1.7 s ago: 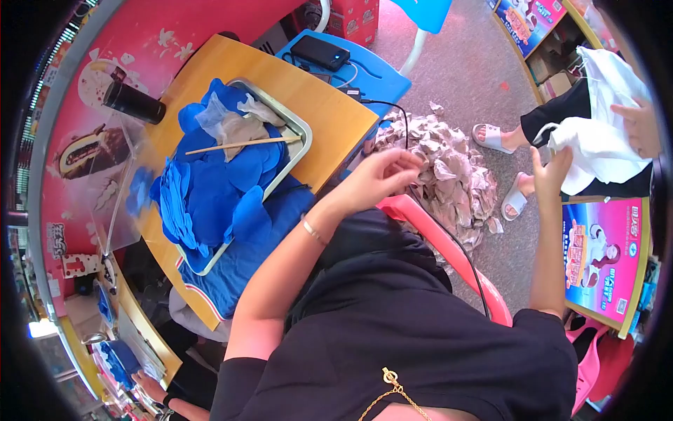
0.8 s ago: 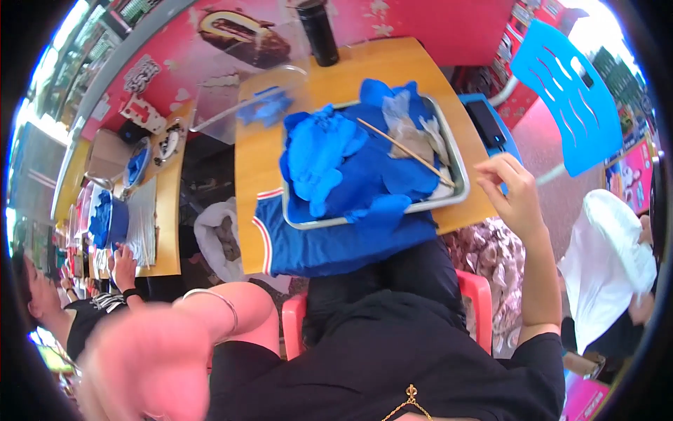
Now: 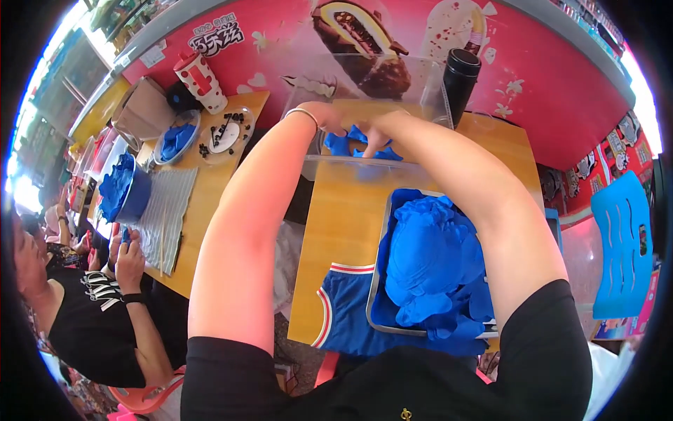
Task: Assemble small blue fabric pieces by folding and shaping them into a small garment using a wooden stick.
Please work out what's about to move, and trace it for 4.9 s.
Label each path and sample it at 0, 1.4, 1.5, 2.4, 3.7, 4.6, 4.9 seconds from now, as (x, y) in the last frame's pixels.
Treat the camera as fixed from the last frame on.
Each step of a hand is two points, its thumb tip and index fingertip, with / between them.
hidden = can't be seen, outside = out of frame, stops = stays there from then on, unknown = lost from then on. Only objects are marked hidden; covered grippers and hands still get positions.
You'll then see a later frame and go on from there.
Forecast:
white woven sack: (607, 374) (607, 374) (607, 374) (607, 374) (565, 400) (596, 340) (549, 332)
bunch of folded blue fabric pieces: (355, 144) (370, 151) (369, 151) (588, 326) hidden hidden hidden
left hand: (347, 135)/(346, 110) (352, 144)/(345, 140) (353, 139)/(348, 136) (549, 355)/(566, 338) (574, 384)/(577, 383) (573, 349)/(579, 339) (539, 327)/(535, 329)
right hand: (370, 162)/(369, 136) (391, 178)/(380, 157) (392, 176)/(380, 155) (590, 349)/(593, 313) (577, 407)/(585, 404) (629, 327)/(628, 324) (575, 316)/(578, 314)

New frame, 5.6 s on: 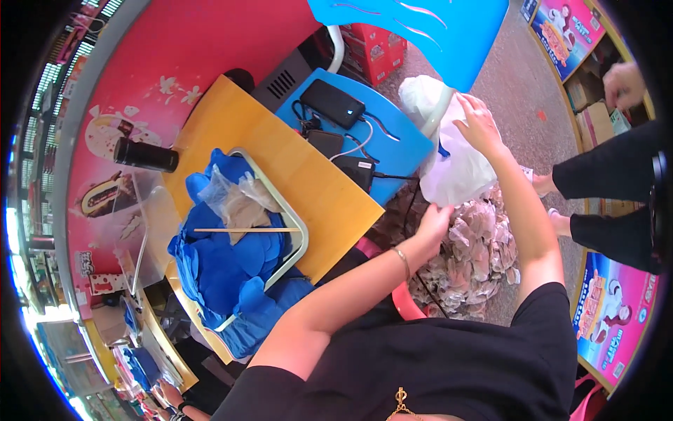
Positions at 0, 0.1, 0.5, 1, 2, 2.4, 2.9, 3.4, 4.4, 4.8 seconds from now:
petal-shaped blue fabric piece: (253, 298) (253, 298) (253, 298) (253, 298) (245, 304) (246, 314) (246, 318) (231, 313) (237, 314) (234, 309)
left hand: (454, 203)/(453, 203) (460, 214)/(459, 209) (311, 320)/(332, 328) (239, 341)/(238, 337) (247, 329)/(236, 318) (248, 322)/(243, 317) (242, 318)/(243, 315) (243, 318)/(238, 315) (250, 313)/(248, 307) (247, 315)/(238, 304)
right hand: (463, 120)/(463, 94) (474, 121)/(474, 100) (475, 155)/(471, 161) (289, 278)/(282, 274) (254, 287)/(249, 277) (249, 301)/(248, 296) (250, 316)/(244, 292) (250, 321)/(245, 297) (250, 313)/(248, 304) (254, 303)/(246, 298)

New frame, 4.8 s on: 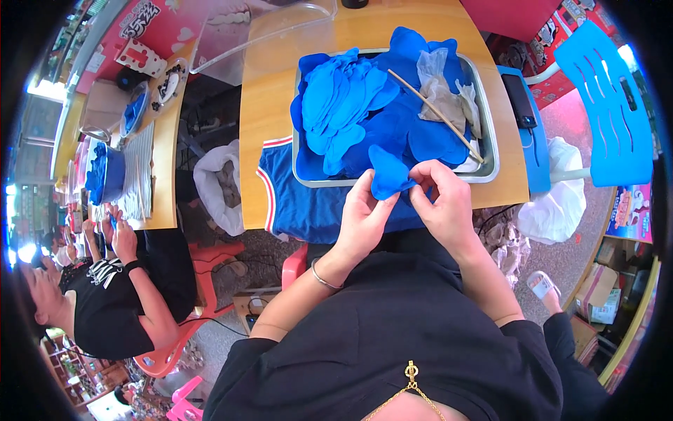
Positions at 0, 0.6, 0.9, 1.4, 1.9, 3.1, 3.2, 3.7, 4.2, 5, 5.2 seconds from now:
petal-shaped blue fabric piece: (388, 174) (392, 170) (377, 162) (384, 165) (406, 177) (374, 161) (355, 159) (374, 166) (377, 170) (365, 168) (368, 166)
left hand: (400, 191)/(396, 171) (405, 185)/(403, 171) (376, 165)/(379, 152) (398, 178)/(391, 169) (408, 187)/(409, 179) (382, 166)/(381, 157) (379, 162)/(379, 155) (398, 176)/(388, 160) (391, 167)/(379, 160) (384, 168)/(373, 153) (380, 168)/(378, 156)
right hand: (417, 184)/(419, 174) (419, 184)/(421, 176) (440, 167)/(443, 162) (403, 189)/(413, 178) (421, 170)/(423, 162) (411, 165)/(413, 159) (434, 154)/(429, 148) (403, 177)/(405, 159) (406, 163)/(406, 153) (394, 159)/(391, 154) (398, 157)/(396, 152)

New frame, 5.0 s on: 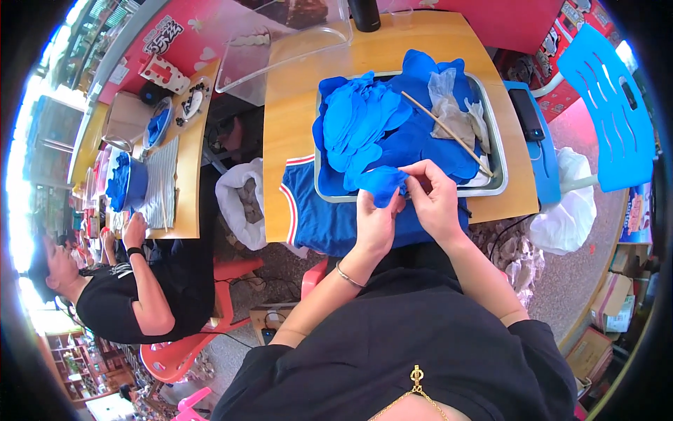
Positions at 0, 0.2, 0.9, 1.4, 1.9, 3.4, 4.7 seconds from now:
petal-shaped blue fabric piece: (383, 183) (385, 180) (380, 178) (395, 170) (405, 179) (407, 195) (414, 206)
left hand: (399, 183)/(389, 169) (397, 183)/(394, 172) (385, 182)/(382, 169) (394, 182)/(394, 171) (404, 185)/(408, 177) (404, 202)/(403, 189) (406, 208)/(409, 162)
right hand: (409, 174)/(406, 170) (413, 173)/(411, 167) (409, 185)/(412, 185) (412, 192)/(417, 190) (427, 170)/(428, 166) (421, 212)/(424, 204) (424, 191)/(429, 182)

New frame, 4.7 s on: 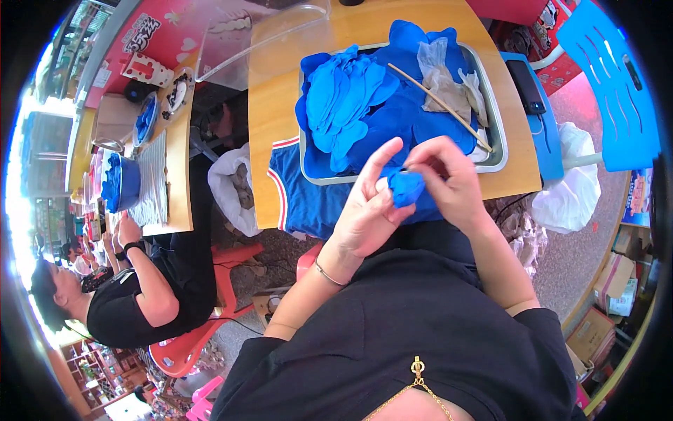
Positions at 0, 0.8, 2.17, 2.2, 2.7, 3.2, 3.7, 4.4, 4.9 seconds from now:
petal-shaped blue fabric piece: (405, 187) (389, 186) (403, 182) (405, 184) (399, 175) (406, 181) (403, 171) (411, 177) (409, 197)
left hand: (394, 191)/(397, 140) (360, 179)/(372, 141) (390, 181)/(386, 161) (388, 179)/(384, 160) (409, 188)/(395, 181) (401, 183)/(396, 180) (399, 182)/(392, 178) (410, 190)/(398, 179) (382, 198)/(377, 192)
right hand: (416, 171)/(420, 161) (409, 197)/(422, 189) (418, 177)/(419, 174) (419, 173)/(421, 172) (411, 171)/(419, 177) (420, 165)/(421, 176) (411, 176)/(415, 176) (419, 180)/(425, 180) (421, 195)/(425, 186)

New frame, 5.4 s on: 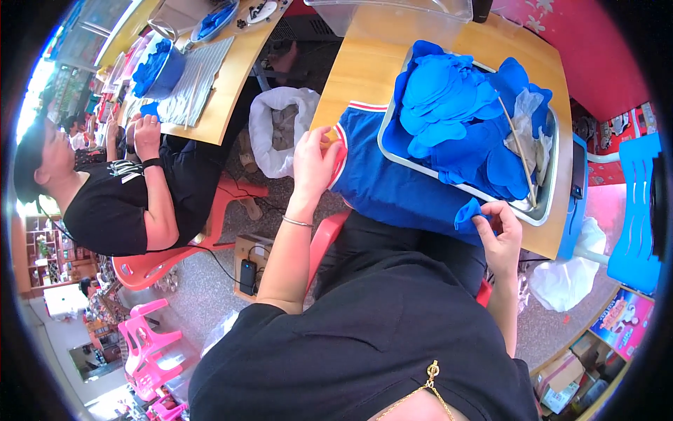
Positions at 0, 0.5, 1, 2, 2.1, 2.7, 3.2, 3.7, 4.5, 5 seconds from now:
petal-shaped blue fabric piece: (468, 216) (465, 214) (453, 207) (310, 111) (304, 111) (312, 113) (304, 106) (324, 109) (457, 231) (449, 227)
small red fabric piece: (334, 156) (331, 159) (330, 149) (270, 125) (266, 125) (274, 128) (272, 128) (270, 125) (247, 114) (215, 117)
left hand: (340, 142)/(333, 134) (337, 137)/(332, 139) (326, 126)/(326, 127) (270, 107)/(270, 108) (267, 107)/(267, 109) (272, 110)/(279, 106) (274, 114)/(289, 109) (266, 116)/(278, 109) (245, 111)/(242, 101) (217, 115)/(212, 110)
right hand: (477, 216)/(484, 211) (475, 213)/(481, 208) (461, 204)/(467, 200) (286, 100)/(291, 97) (283, 101)/(287, 97) (287, 100)/(291, 98) (280, 88)/(277, 89) (299, 87)/(292, 87) (440, 206)/(435, 198) (433, 204)/(429, 195)

